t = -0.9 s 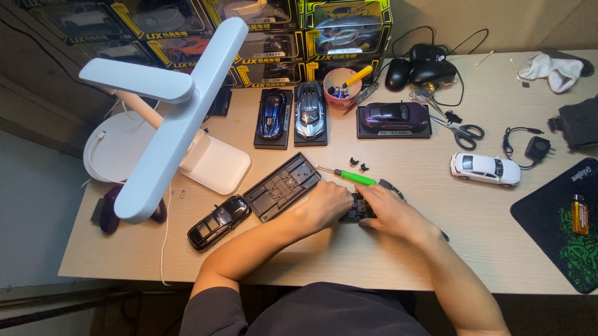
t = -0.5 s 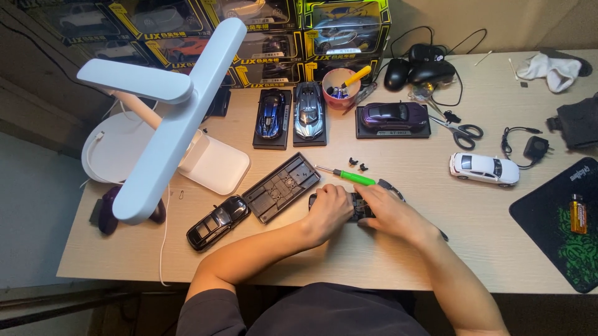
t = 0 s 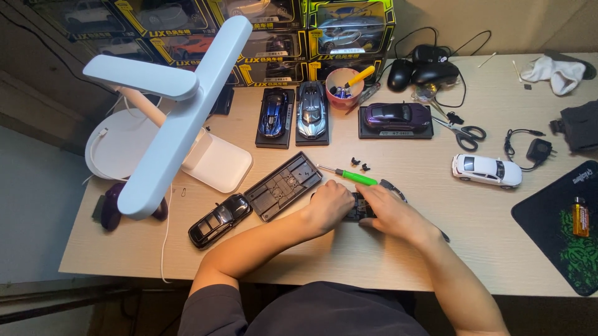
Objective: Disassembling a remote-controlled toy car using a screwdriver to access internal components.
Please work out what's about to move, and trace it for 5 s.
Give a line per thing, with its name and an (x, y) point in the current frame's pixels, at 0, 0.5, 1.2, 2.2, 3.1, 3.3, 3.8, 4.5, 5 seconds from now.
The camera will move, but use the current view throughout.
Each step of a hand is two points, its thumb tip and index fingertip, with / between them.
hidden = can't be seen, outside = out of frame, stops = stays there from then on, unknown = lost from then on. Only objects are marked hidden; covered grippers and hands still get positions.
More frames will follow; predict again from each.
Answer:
black toy car chassis with wiring: (344, 206) (343, 205) (344, 207) (341, 207) (343, 208) (342, 207) (341, 199) (338, 185) (342, 195)
black toy car seat insert: (356, 205) (357, 205) (354, 206) (337, 155) (397, 159) stops
left hand: (340, 199)/(337, 199) (342, 202)/(340, 195) (338, 203)/(338, 201) (328, 175)/(326, 153) (385, 164)/(394, 143) (356, 184)/(354, 171) (333, 222)/(329, 188) (334, 213)/(318, 181) (350, 225)/(329, 190)
right hand: (360, 225)/(355, 185) (363, 223)/(354, 186) (362, 225)/(354, 186) (361, 225)/(355, 188) (357, 227)/(356, 193) (359, 226)/(356, 190) (359, 209)/(351, 177) (360, 197)/(363, 170) (364, 193)/(363, 175)

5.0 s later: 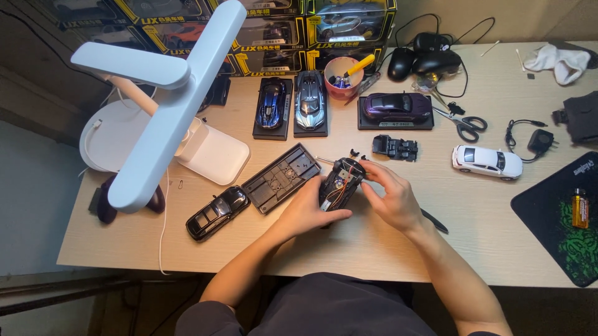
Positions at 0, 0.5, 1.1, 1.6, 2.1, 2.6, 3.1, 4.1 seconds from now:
black and purple toothbrush: (420, 209) (420, 209) (420, 209) (413, 183) (374, 179) (373, 185) (373, 192) (378, 180)
left hand: (348, 216)/(328, 181) (344, 194)/(349, 181) (335, 189)/(340, 172) (332, 183)/(336, 163) (329, 181)/(338, 163) (328, 182)/(337, 165) (330, 183)/(338, 164) (331, 185)/(344, 170)
right hand: (363, 184)/(362, 165) (367, 179)/(366, 162) (452, 151)/(449, 148) (410, 183)/(409, 180) (365, 178)/(355, 175) (365, 188)/(358, 188) (365, 191)/(357, 189) (369, 190)/(358, 179)

